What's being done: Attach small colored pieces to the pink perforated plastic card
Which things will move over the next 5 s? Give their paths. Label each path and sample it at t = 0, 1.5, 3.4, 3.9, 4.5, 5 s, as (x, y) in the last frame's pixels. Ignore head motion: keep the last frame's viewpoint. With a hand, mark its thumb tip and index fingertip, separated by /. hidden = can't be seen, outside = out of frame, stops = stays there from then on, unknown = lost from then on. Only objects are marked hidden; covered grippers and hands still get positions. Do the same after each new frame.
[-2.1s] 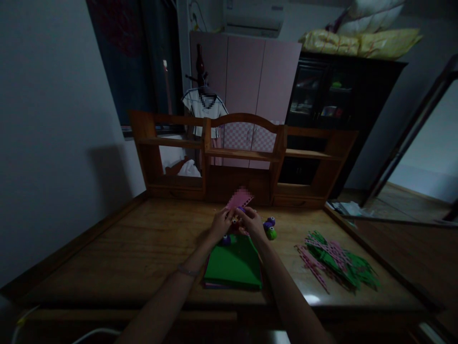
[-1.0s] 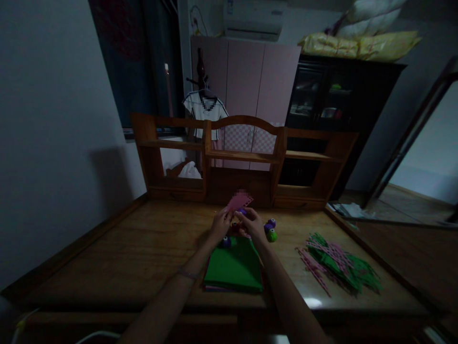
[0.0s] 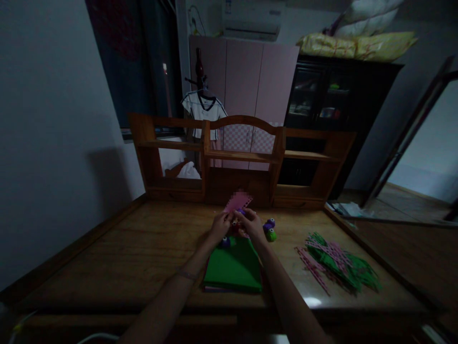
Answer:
pink perforated card: (238, 202) (236, 202) (231, 201) (228, 199) stops
purple craft punch: (241, 212) (239, 214) (251, 213) (241, 213) (239, 215) (244, 209)
left hand: (233, 212)/(235, 219) (233, 211)/(236, 216) (229, 209)/(233, 217) (227, 207)/(231, 215) stops
right hand: (239, 214)/(239, 212) (238, 215)/(237, 214) (254, 208)/(249, 209) (240, 212)/(240, 213) (241, 212)/(239, 218) (241, 213)/(243, 208)

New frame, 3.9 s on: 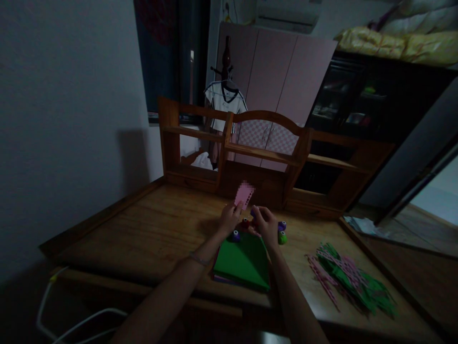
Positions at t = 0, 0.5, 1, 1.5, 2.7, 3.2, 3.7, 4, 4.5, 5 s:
pink perforated card: (244, 195) (241, 193) (241, 194) (241, 194) (244, 196) (243, 196) (242, 196) (240, 195) (240, 196) (229, 191)
purple craft punch: (255, 211) (253, 213) (258, 207) (254, 210) (275, 217) (276, 221) stops
left hand: (242, 203)/(244, 211) (239, 201)/(242, 212) (240, 202)/(242, 212) (240, 202)/(242, 210) (242, 205)/(242, 216) (242, 204)/(242, 215) (242, 204)/(241, 215) (241, 203)/(241, 214) (242, 205)/(241, 214) (234, 201)/(234, 205)
right hand: (256, 210)/(254, 210) (257, 210)/(253, 215) (257, 211)/(258, 207) (251, 215)/(254, 208) (274, 217)/(275, 214) (273, 217)/(273, 218) unknown

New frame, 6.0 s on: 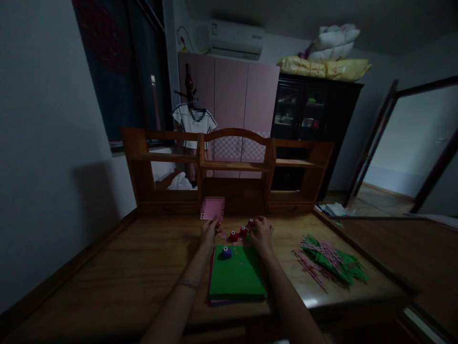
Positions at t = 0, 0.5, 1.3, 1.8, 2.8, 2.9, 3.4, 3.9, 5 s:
pink perforated card: (213, 208) (213, 209) (215, 211) (230, 215) (228, 211) (228, 211) (229, 212) (233, 211) (235, 215)
green craft punch: hidden hidden (252, 221) (248, 218) (239, 222) (239, 222) (238, 223) (237, 225) hidden
left hand: (220, 219)/(219, 220) (220, 218)/(220, 221) (224, 220)/(224, 221) (234, 224)/(233, 229) (231, 221)/(232, 227) (231, 221)/(232, 227) (231, 221)/(232, 226) (233, 222)/(232, 231) (233, 224)/(235, 231)
right hand: (254, 227)/(253, 225) (251, 227)/(252, 225) (249, 221)/(251, 217) (247, 224)/(248, 216) (240, 229)/(239, 221) (240, 228)/(239, 221) (239, 229)/(238, 221) (237, 231)/(239, 218) (238, 228)/(237, 224)

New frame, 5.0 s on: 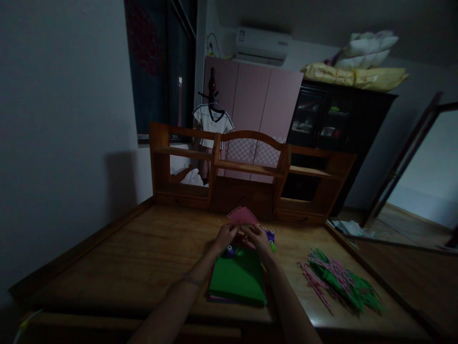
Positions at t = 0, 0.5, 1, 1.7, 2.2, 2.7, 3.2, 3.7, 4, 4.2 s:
left hand: (240, 224)/(241, 232) (240, 223)/(241, 228) (239, 222)/(241, 224) (239, 221)/(241, 224) (239, 222)/(240, 222) (241, 223)/(242, 222) (239, 225)/(242, 222) (239, 227)/(242, 222) (242, 227)/(244, 224) (242, 227)/(242, 231)

